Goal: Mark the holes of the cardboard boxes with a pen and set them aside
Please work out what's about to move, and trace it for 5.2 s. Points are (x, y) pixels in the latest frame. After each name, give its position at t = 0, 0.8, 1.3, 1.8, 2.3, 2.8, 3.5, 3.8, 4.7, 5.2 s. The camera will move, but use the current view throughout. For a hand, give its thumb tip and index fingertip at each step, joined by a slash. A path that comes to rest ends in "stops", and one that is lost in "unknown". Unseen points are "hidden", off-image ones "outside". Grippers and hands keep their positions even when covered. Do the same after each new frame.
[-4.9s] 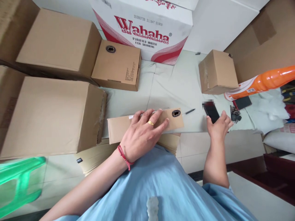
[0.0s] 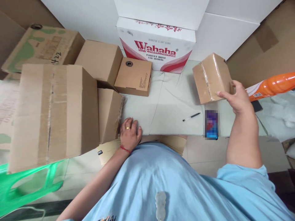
small taped cardboard box: (212, 79) (159, 117) (172, 122) (179, 123) (172, 116) (163, 123) (162, 115) (161, 117) (163, 121) (178, 127)
right hand: (215, 93)/(231, 81) (176, 134)/(177, 114) (194, 135)/(191, 123) (195, 126)/(200, 112) (192, 125)/(199, 118) (189, 137)/(183, 138) (193, 124)/(192, 117) (186, 118)/(186, 116) (190, 130)/(190, 118) (208, 124)/(202, 122)

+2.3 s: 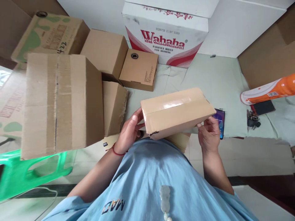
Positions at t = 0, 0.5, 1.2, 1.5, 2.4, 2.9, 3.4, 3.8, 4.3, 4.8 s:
small taped cardboard box: (177, 113) (166, 119) (166, 111) (165, 113) (167, 117) (184, 124) (170, 130) (161, 121) (169, 116) (165, 118)
left hand: (137, 114)/(148, 108) (135, 118)/(138, 112) (132, 113)/(137, 113) (141, 115)/(142, 108) (138, 115)/(143, 125) (156, 145)/(162, 128) (144, 113)/(139, 126) (138, 115)/(134, 124) (122, 120)/(136, 122) (138, 126)/(136, 122)
right hand: (197, 123)/(206, 116) (195, 135)/(190, 137) (200, 122)/(200, 115) (192, 116)/(192, 114) (195, 128)/(196, 115) (215, 123)/(208, 120) (202, 128)/(203, 132) (194, 115)/(191, 120) (198, 115)/(195, 113) (200, 117)/(196, 114)

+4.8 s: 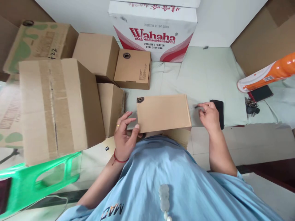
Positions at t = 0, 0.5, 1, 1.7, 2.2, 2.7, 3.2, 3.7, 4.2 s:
pen with black tip: (197, 107) (194, 107) (158, 93) (147, 91) (150, 91) (153, 89) (153, 89) (201, 75) (188, 105)
left hand: (138, 124)/(135, 120) (157, 124)/(162, 115) (156, 124)/(161, 118) (148, 127)/(150, 118) stops
right hand: (199, 109)/(194, 107) (200, 110)/(198, 109) (151, 90)/(157, 89) (142, 98)/(143, 99) (144, 97)/(146, 99) (146, 93)/(148, 95) (143, 93)/(145, 95) (199, 67)/(196, 66) (198, 112)/(203, 103)

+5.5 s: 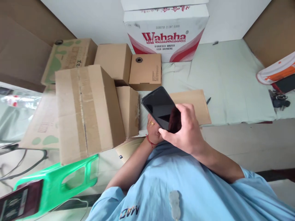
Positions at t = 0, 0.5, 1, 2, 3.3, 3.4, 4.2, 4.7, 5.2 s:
black smartphone: (162, 110) (159, 108) (167, 106) (244, 100) (219, 106) stops
small taped cardboard box: (184, 109) (184, 109) (184, 109) (184, 109) (185, 115) (194, 109) (255, 63) stops
left hand: (166, 128)/(167, 120) (158, 121)/(162, 112) (162, 121)/(166, 110) (166, 118)/(171, 111) (148, 128)/(157, 114) (151, 124)/(158, 113) (167, 120)/(167, 117) (164, 113)/(163, 119) (164, 113)/(164, 119)
right hand: (162, 127)/(173, 106) (156, 122)/(170, 103) (160, 121)/(177, 102) (225, 106)/(248, 103) (208, 123)/(205, 107) (220, 117)/(215, 103) (266, 70)/(255, 66) (184, 93)/(182, 91) (157, 71)/(161, 74)

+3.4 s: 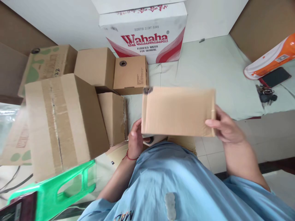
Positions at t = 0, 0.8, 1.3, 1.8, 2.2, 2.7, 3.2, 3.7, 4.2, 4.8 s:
small taped cardboard box: (179, 112) (242, 59) (238, 59) stops
flat brown box with printed text: (131, 74) (131, 74) (131, 74) (130, 75) (132, 74) (160, 95) (158, 105) (164, 110) (169, 109) (168, 110)
left hand: (136, 130)/(145, 117) (157, 122)/(158, 119) (153, 116)/(152, 122) (154, 116)/(154, 122) (154, 116)/(155, 121) (141, 121)/(137, 113) (151, 127)/(149, 118) (144, 127)/(132, 117) (151, 134)/(149, 120) (148, 134)/(142, 116)
right hand: (204, 119)/(201, 104) (252, 66)/(242, 62) (171, 94)/(169, 93) (143, 74)/(148, 76) (149, 76)/(151, 79) (178, 91)/(182, 94) (173, 108)/(173, 99) (186, 100)/(188, 94) (185, 115)/(184, 111) (187, 117)/(189, 104)

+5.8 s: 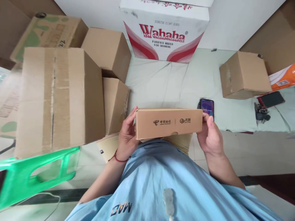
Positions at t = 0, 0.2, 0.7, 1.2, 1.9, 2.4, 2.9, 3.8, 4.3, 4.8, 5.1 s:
black smartphone: (207, 109) (207, 109) (207, 109) (207, 109) (207, 109) (207, 109) (207, 109) (206, 113) (215, 108) (215, 105) hidden
pen with black tip: (199, 105) (199, 105) (199, 105) (199, 105) (199, 105) (199, 105) (199, 105) (199, 105) (199, 105) (205, 111) (208, 95)
flat brown box with printed text: (169, 123) (171, 125) (170, 120) (164, 112) (170, 116) (171, 112) (160, 118) (160, 108) (161, 108) (170, 112) (172, 112)
left hand: (148, 133)/(137, 114) (141, 133)/(140, 116) (154, 139)/(152, 121) (143, 129)/(138, 113) (146, 132)/(130, 112) (140, 139)/(131, 122) (126, 128)/(132, 121) (156, 127)/(143, 113) (171, 136)/(168, 123) (161, 137)/(166, 133) (166, 140)/(169, 130)
right hand: (209, 116)/(195, 114) (200, 120)/(196, 116) (195, 118)/(193, 113) (197, 123)/(191, 112) (195, 119)/(185, 115) (203, 120)/(190, 110) (183, 137)/(188, 111) (200, 122)/(215, 111) (208, 114)/(214, 107) (206, 109)/(203, 104) (211, 91)/(204, 92)

